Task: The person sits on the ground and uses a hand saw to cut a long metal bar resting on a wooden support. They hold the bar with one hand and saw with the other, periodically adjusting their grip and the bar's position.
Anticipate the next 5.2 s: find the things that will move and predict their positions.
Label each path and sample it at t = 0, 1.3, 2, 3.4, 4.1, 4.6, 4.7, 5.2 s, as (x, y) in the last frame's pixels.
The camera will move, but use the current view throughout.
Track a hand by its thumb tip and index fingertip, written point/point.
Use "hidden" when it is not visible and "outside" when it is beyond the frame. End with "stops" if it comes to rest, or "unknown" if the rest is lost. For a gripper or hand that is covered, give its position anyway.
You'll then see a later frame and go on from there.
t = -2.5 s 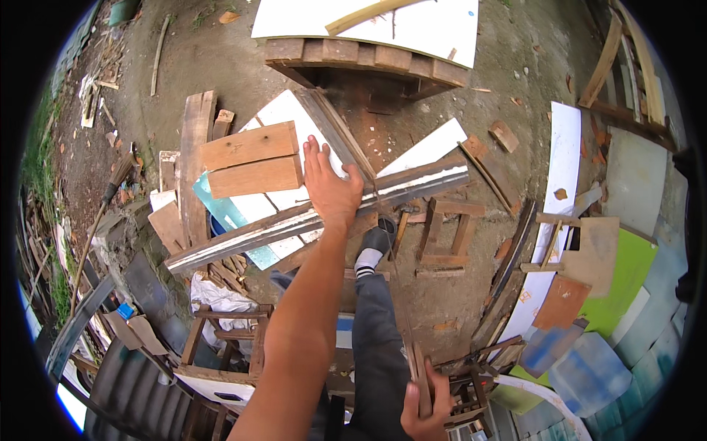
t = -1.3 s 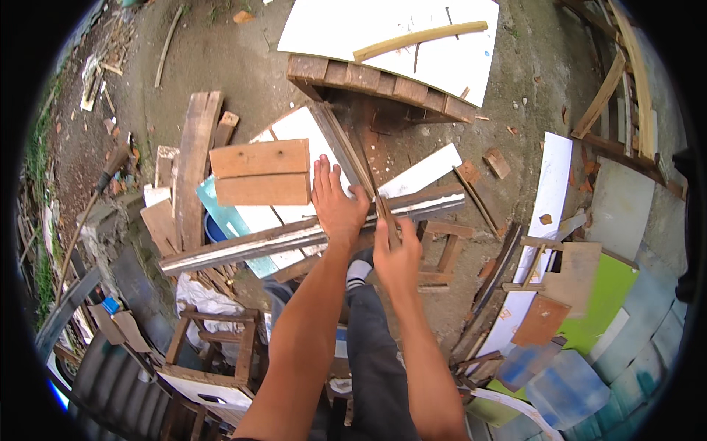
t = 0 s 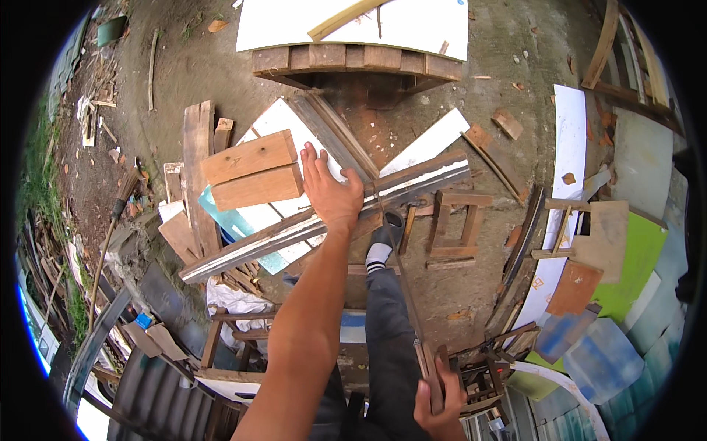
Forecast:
hand saw with wooden handle: (409, 303) (377, 205) (404, 283) (384, 225) (412, 295) (414, 288) (397, 233) (396, 240)
left hand: (341, 171)/(323, 152) (339, 170)/(321, 152) (342, 171)/(321, 152) (348, 177)/(331, 155) (345, 163)/(322, 135) stops
right hand: (412, 360)/(426, 337) (380, 273)/(394, 257) (409, 344)/(423, 319) (386, 271)/(398, 252) (422, 359)/(440, 330) (426, 355)/(439, 331) (413, 294)/(421, 277) (405, 287)/(414, 265)

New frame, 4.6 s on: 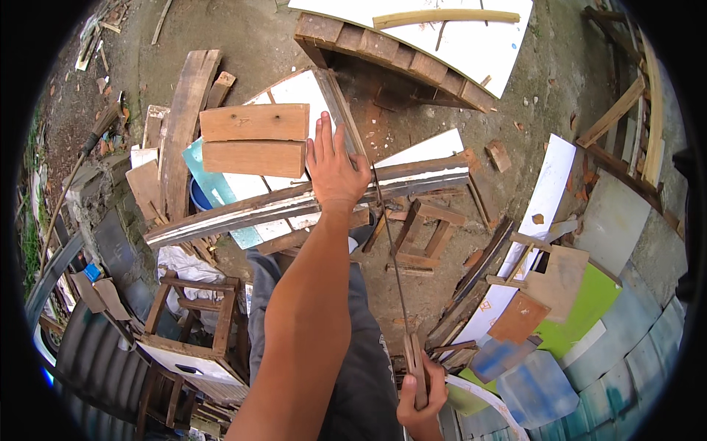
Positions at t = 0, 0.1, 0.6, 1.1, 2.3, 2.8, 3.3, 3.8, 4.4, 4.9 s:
hand saw with wooden handle: (400, 292) (390, 236) (390, 243) (387, 261) (375, 155) (384, 229) (397, 274) (403, 304) (397, 283) (399, 299)
left hand: (350, 155)/(339, 122) (350, 155)/(339, 122) (348, 154)/(337, 122) (344, 151)/(332, 121) stops
right hand: (404, 357)/(417, 336) (396, 297)/(404, 282) (391, 289)/(401, 270) (383, 307)/(395, 288) (373, 210)/(383, 201) (377, 288)/(392, 267) (394, 327)/(405, 306) (403, 389)/(423, 361) (397, 346)/(415, 322) (403, 370)/(416, 344)

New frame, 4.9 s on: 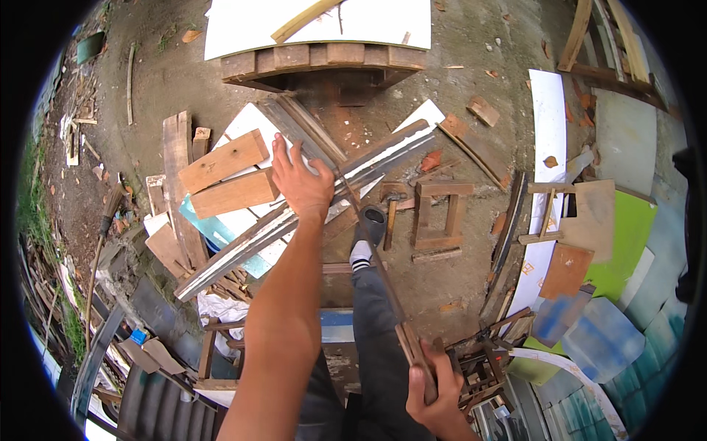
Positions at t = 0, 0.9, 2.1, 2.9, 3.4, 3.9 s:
hand saw with wooden handle: (387, 287) (334, 169) (341, 185) (394, 292) (394, 292) (380, 245)
right hand: (407, 361)/(419, 331) (336, 208)/(350, 203) (345, 239)/(359, 221) (415, 372)/(428, 346) (416, 370)/(430, 340) (399, 306)/(409, 285)

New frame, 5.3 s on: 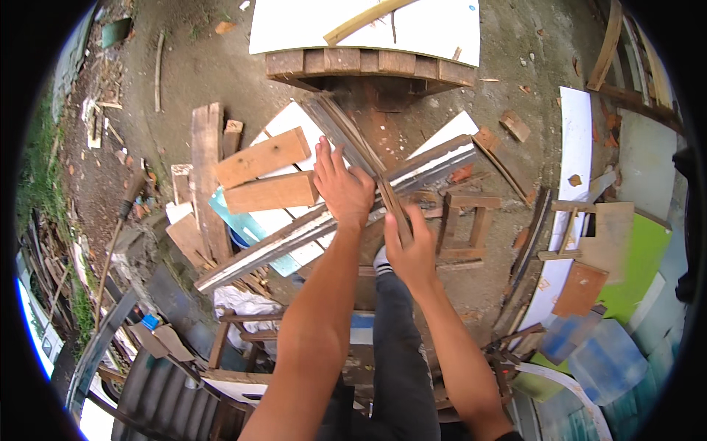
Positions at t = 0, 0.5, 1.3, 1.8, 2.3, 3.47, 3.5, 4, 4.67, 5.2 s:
hand saw with wooden handle: (381, 182) (426, 273) (379, 185) (421, 289) (416, 272) (408, 203) (409, 204) (402, 216) (396, 195) (386, 203)
long brown bar with white stripe: (337, 209) (340, 208) (342, 207) (338, 211) (333, 218) (321, 228) (322, 226) (315, 208) (303, 179) (302, 184)
left hand: (352, 169)/(341, 143) (349, 167)/(339, 144) (349, 168)/(337, 143) (353, 169)/(339, 145) (358, 171)/(344, 144) (309, 252)/(292, 220) (307, 252)/(289, 219) (308, 227)/(294, 201) (300, 193)/(284, 174) (357, 181)/(350, 149)
right hand: (395, 230)/(402, 214) (437, 319)/(446, 296) (397, 258)/(407, 236) (426, 352)/(440, 324) (432, 334)/(439, 313) (425, 278)/(428, 265) (426, 277)/(428, 264) (422, 259)/(423, 253) (414, 248)/(419, 230) (393, 245)/(405, 225)

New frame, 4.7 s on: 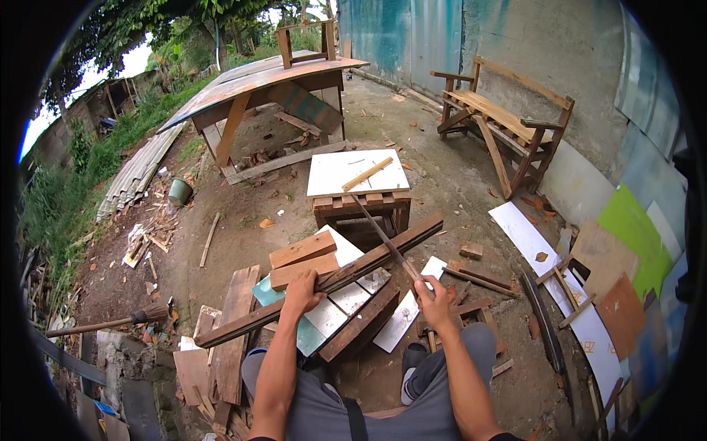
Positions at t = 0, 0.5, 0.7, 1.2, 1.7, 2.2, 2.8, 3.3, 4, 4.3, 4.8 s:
hand saw with wooden handle: (389, 244) (386, 258) (391, 260) (392, 274) (398, 267) (404, 281) (410, 310) (414, 318) (400, 289) (402, 291) (393, 271)
long brown bar with white stripe: (328, 283) (328, 280) (326, 285) (329, 296) (329, 296) (343, 293) (342, 291) (335, 294) (334, 297) (338, 295) (343, 293)
left hand: (325, 297)/(315, 278) (366, 274)/(359, 251) (369, 281)/(364, 266) (382, 279)/(368, 264) (385, 276)/(370, 266) (386, 276)/(369, 274) (388, 274)/(369, 271) (393, 273)/(375, 271) (391, 270)/(373, 268) (391, 275)/(374, 271) (387, 276)/(372, 271)
right hand: (416, 284)/(417, 283) (402, 298)/(407, 287) (407, 301)/(410, 290) (403, 324)/(409, 305) (423, 297)/(424, 286) (422, 325)/(423, 310) (426, 364)/(432, 343) (431, 370)/(436, 348) (418, 340)/(422, 320) (420, 342)/(424, 321) (406, 326)/(412, 305)

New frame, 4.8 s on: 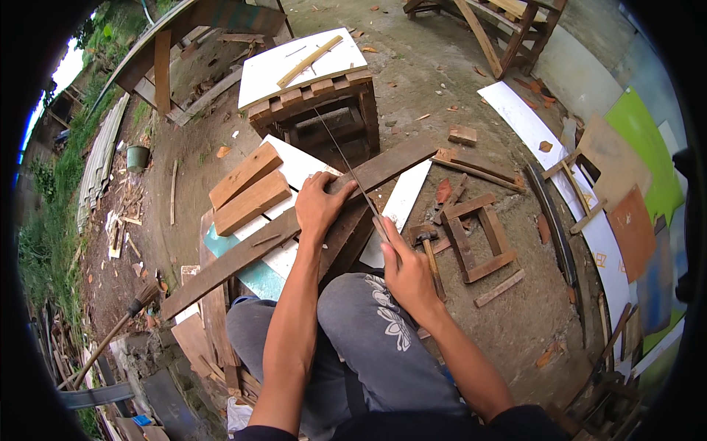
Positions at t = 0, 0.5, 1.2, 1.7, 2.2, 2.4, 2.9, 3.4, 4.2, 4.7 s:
hand saw with wooden handle: (356, 180) (354, 180) (386, 231) (384, 227) (387, 229) (351, 173) (352, 172) (352, 170) (365, 196) (363, 189)
right hand: (386, 254)/(391, 223) (382, 248)/(386, 220) (416, 301)/(421, 268) (413, 296)/(418, 263) (414, 297)/(419, 265) (380, 235)/(384, 204) (378, 227)/(381, 199) (382, 235)/(384, 209) (393, 269)/(397, 238) (387, 253)/(391, 222)

